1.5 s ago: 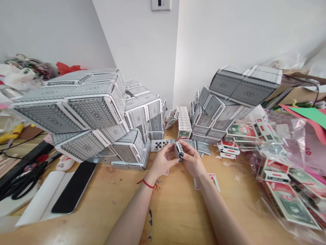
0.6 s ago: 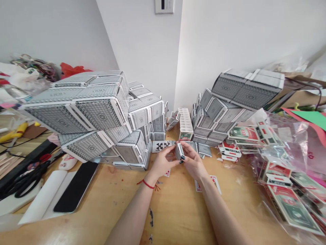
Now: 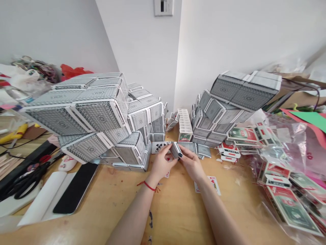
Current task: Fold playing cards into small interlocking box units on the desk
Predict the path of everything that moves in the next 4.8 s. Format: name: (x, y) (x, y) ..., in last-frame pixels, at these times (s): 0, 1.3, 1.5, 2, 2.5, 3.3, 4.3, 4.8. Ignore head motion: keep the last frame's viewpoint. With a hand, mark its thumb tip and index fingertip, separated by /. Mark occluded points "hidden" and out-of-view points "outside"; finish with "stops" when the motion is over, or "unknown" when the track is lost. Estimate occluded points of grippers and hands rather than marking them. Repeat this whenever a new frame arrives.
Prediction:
folded grey-backed card unit: (176, 150) (177, 154) (175, 151) (175, 152) (175, 150) (176, 149) (194, 149) (194, 149)
red hearts playing card: (167, 174) (167, 174) (167, 174) (167, 174) (167, 174) (167, 174) (167, 174) (168, 165)
left hand: (177, 159)/(175, 144) (175, 161)/(177, 147) (173, 159)/(175, 145) (172, 159)/(174, 145) (174, 155)/(172, 145) (162, 148)/(164, 160) (166, 152)/(168, 148) (160, 150)/(163, 142)
right hand: (181, 156)/(178, 145) (181, 152)/(177, 155) (178, 155)/(175, 149) (177, 159)/(174, 150) (179, 152)/(178, 153) (181, 153)/(182, 157) (179, 152)/(179, 161) (165, 173)/(167, 155)

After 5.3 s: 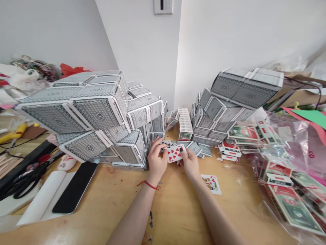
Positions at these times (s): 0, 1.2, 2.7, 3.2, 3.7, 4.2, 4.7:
red hearts playing card: (176, 153) (183, 149) (183, 150) (184, 150) stops
ten of clubs playing card: (168, 145) (176, 153) stops
left hand: (165, 150)/(168, 147) (171, 150)/(168, 156) (170, 151)/(167, 157) (170, 151)/(170, 156) (170, 150)/(170, 154) (171, 151)/(174, 150) (172, 151)/(175, 149)

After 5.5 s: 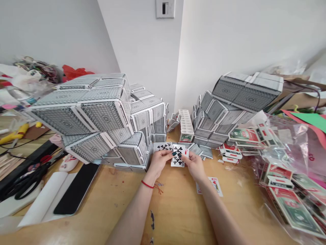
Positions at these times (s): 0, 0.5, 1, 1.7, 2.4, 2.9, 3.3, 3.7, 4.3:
red hearts playing card: (186, 152) (186, 153) (185, 154) (180, 153) (180, 153) (179, 153) hidden hidden hidden
ten of clubs playing card: (178, 156) (177, 156) (176, 156) (173, 155) (174, 155) (175, 155) (175, 156) (169, 158) (173, 155)
left hand: (176, 155)/(176, 152) (175, 155)/(174, 155) (171, 153)/(170, 158) (169, 150)/(170, 159) (171, 152)/(172, 158) (172, 152)/(171, 160) (178, 156)/(177, 158) (174, 152)/(173, 148) (170, 150)/(173, 145)
right hand: (180, 156)/(178, 154) (180, 156)/(177, 155) (178, 157)/(176, 155) (180, 155)/(175, 152) (181, 153)/(179, 156) (179, 155)/(177, 156) (178, 155)/(181, 159) (173, 159)/(169, 157) (176, 157)/(178, 151)

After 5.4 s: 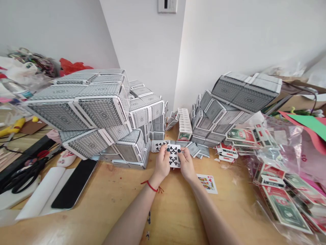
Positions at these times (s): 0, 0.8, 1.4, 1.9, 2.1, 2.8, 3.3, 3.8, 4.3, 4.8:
ten of clubs playing card: (174, 156) (175, 159) (174, 158) (173, 158) (174, 159) (172, 160) (172, 161) (174, 155) (171, 149) (172, 155)
left hand: (169, 152)/(171, 148) (169, 153)/(172, 152) (170, 150)/(170, 153) (169, 149)/(169, 153) (172, 150)/(168, 158) (170, 151)/(173, 154) (170, 151)/(170, 158) (172, 150)/(172, 151) (170, 151)/(170, 151) (166, 149)/(170, 146)
right hand: (178, 151)/(179, 151) (179, 153)/(179, 152) (181, 151)/(176, 149) (179, 151)/(177, 155) (179, 151)/(176, 153) (177, 154)/(172, 154) (175, 154)/(170, 155) (180, 150)/(176, 153) (180, 150)/(177, 147) (176, 153)/(175, 155)

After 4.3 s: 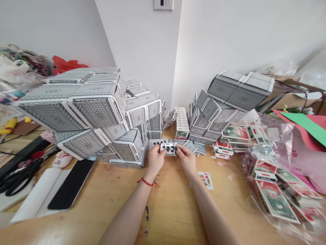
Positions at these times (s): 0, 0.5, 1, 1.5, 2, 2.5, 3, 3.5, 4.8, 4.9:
ten of clubs playing card: (169, 148) (169, 153) (171, 156) (172, 152) (169, 155) (168, 156) (168, 157) (170, 156) stops
left hand: (168, 150)/(168, 149) (164, 148)/(167, 145) (167, 150)/(171, 148) (165, 150)/(167, 150) (161, 152)/(164, 152) (161, 152)/(164, 153) (163, 150)/(164, 151) (166, 148)/(167, 149) (171, 149)/(172, 148) (170, 149)/(172, 148)
right hand: (177, 149)/(175, 145) (174, 151)/(173, 153) (173, 152)/(171, 152) (176, 150)/(176, 148) (173, 152)/(172, 151) (172, 154)/(172, 151) (172, 154)/(172, 154) (175, 152)/(173, 151) (172, 152)/(168, 149) (172, 152)/(168, 150)

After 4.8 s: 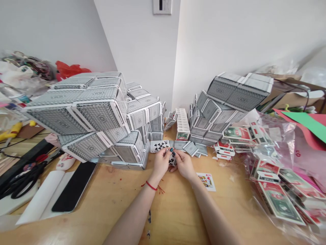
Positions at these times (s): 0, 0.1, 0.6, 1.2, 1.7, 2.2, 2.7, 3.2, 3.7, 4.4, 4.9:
left hand: (172, 151)/(173, 149) (171, 151)/(174, 150) (170, 151)/(173, 150) (168, 151)/(172, 152) (171, 152)/(174, 149) (170, 151)/(171, 156) (166, 150)/(168, 158) (173, 154)/(174, 155) (168, 151)/(170, 157) (166, 151)/(167, 144) (168, 151)/(169, 146)
right hand: (173, 153)/(169, 151) (173, 153)/(169, 151) (173, 152)/(170, 156) (173, 154)/(170, 159) (177, 152)/(172, 153) (178, 153)/(176, 158) (175, 153)/(173, 156) (179, 151)/(179, 161) (176, 150)/(177, 159) (176, 151)/(175, 154) (179, 149)/(174, 152)

